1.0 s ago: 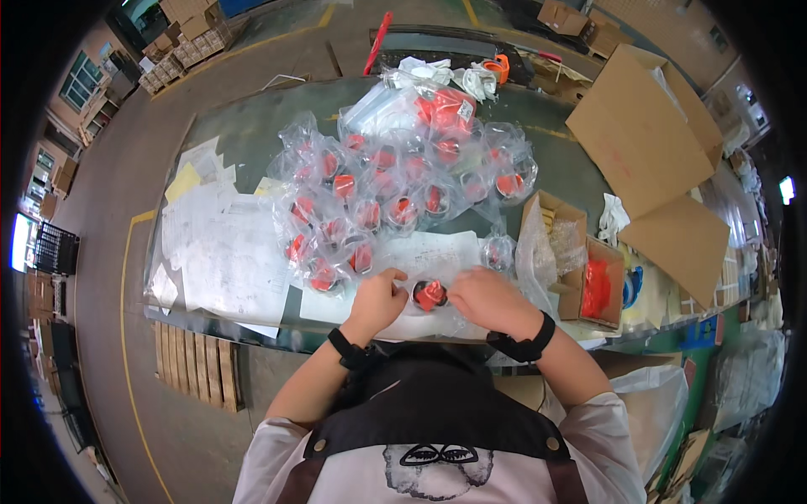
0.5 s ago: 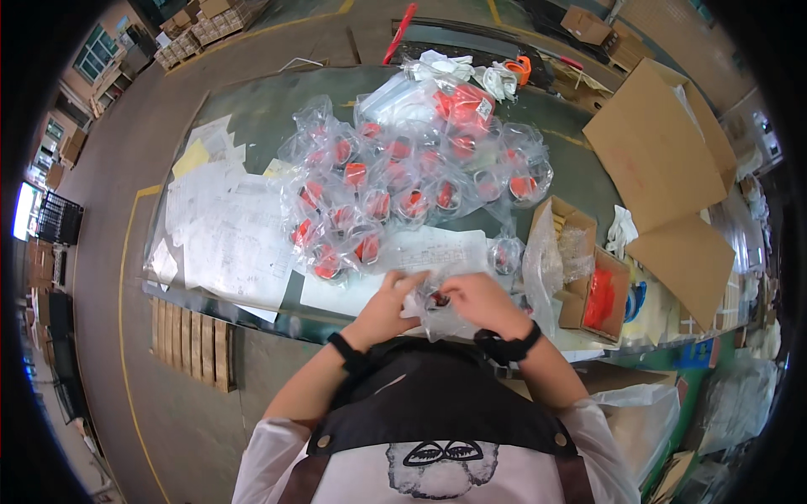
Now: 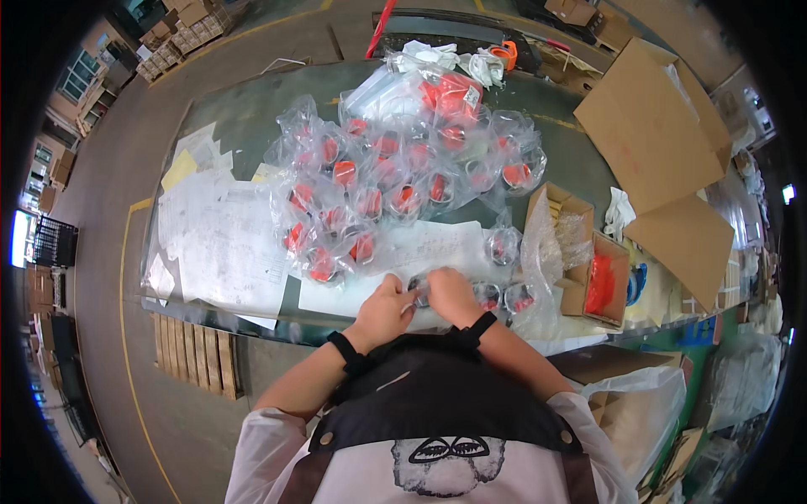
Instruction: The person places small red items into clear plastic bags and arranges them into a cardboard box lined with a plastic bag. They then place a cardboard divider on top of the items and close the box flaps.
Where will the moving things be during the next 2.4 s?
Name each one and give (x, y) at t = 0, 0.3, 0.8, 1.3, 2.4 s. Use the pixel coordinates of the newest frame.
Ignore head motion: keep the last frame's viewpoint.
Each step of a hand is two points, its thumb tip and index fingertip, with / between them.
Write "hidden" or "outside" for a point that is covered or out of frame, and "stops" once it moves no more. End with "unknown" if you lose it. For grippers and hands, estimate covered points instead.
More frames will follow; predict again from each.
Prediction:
clear plastic bag with round red item: (421, 291) (428, 289) (451, 250) stops
clear plastic bag with round red item: (362, 248) (362, 248) (349, 242) (404, 305) (400, 292)
left hand: (412, 310)/(416, 292) (428, 308)/(422, 296) (359, 258)/(360, 261) (375, 317)/(377, 302) (394, 304)/(399, 286)
right hand: (429, 291)/(430, 283) (438, 313)/(440, 302) (378, 247)/(388, 239) (433, 298)/(431, 292) (403, 299)/(409, 290)

